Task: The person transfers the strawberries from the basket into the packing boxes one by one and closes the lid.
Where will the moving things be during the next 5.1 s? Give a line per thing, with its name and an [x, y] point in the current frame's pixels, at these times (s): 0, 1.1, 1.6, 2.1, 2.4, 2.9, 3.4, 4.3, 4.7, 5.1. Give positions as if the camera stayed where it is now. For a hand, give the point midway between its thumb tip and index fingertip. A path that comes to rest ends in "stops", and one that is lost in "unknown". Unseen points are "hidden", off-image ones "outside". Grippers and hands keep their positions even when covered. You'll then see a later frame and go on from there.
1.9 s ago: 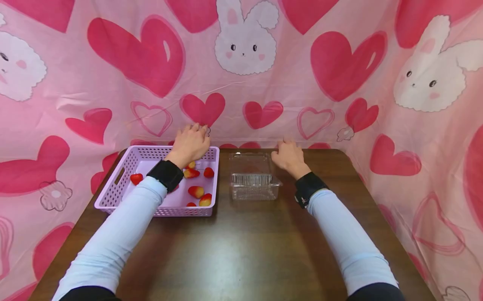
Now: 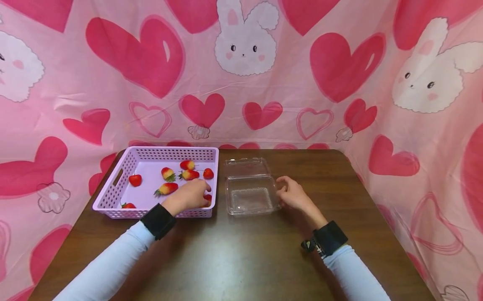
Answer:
red and yellow strawberry: [208, 200] [206, 199] [207, 198] [207, 198] [207, 196] [206, 191] [205, 184] [220, 177] [228, 180] [234, 183]
left hand: [209, 199] [209, 203] [209, 202] [210, 201] [211, 198] [209, 192] [207, 184] [224, 179] [231, 182] [237, 188]

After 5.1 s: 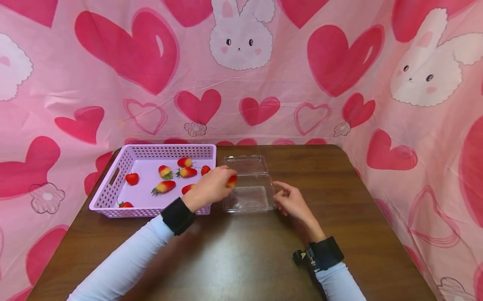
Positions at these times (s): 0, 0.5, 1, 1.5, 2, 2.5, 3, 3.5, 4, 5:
red and yellow strawberry: [232, 181] [238, 185] [239, 188] [240, 191] hidden hidden hidden hidden [244, 190] [241, 190]
left hand: [235, 185] [241, 190] [242, 192] [243, 194] [242, 196] [242, 199] [242, 198] [242, 201] [244, 201] [245, 197]

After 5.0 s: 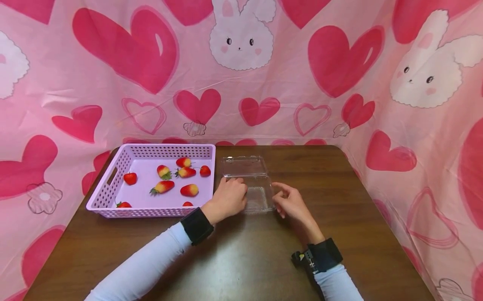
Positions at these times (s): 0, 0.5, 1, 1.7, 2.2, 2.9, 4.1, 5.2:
left hand: [245, 198] [245, 183] [230, 169] [210, 171] [200, 173] [196, 182] [193, 191] [192, 189]

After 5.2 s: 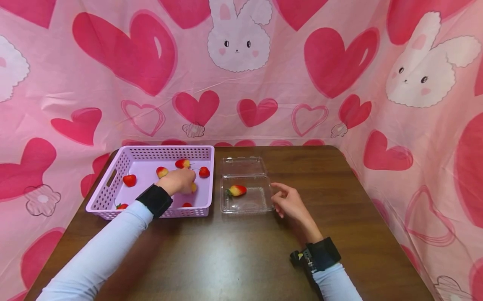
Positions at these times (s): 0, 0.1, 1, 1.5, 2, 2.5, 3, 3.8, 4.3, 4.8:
red and yellow strawberry: [192, 188] [192, 187] [195, 179] [197, 177] [204, 173] [212, 172] [224, 173] [236, 179] [242, 183] [248, 189]
left hand: [191, 190] [190, 188] [194, 180] [195, 179] [200, 176] [209, 175] [223, 177] [235, 184] [241, 188] [248, 193]

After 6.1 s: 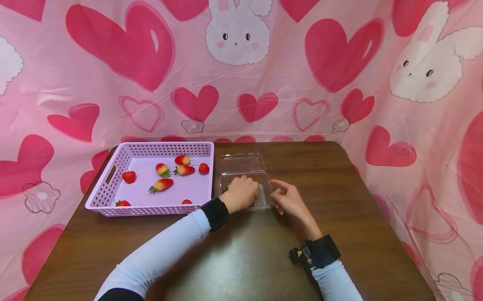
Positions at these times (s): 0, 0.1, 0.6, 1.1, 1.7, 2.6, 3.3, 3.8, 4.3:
left hand: [253, 196] [254, 196] [253, 197] [255, 200] [256, 202] [258, 193] [251, 178] [243, 169] [230, 161]

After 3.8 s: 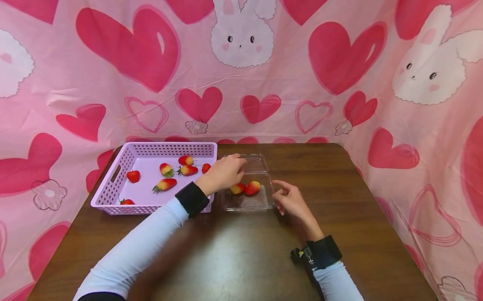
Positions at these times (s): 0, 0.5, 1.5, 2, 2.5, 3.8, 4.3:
left hand: [245, 169] [233, 162] [209, 163] [207, 167] [207, 169] [205, 171] [203, 170]

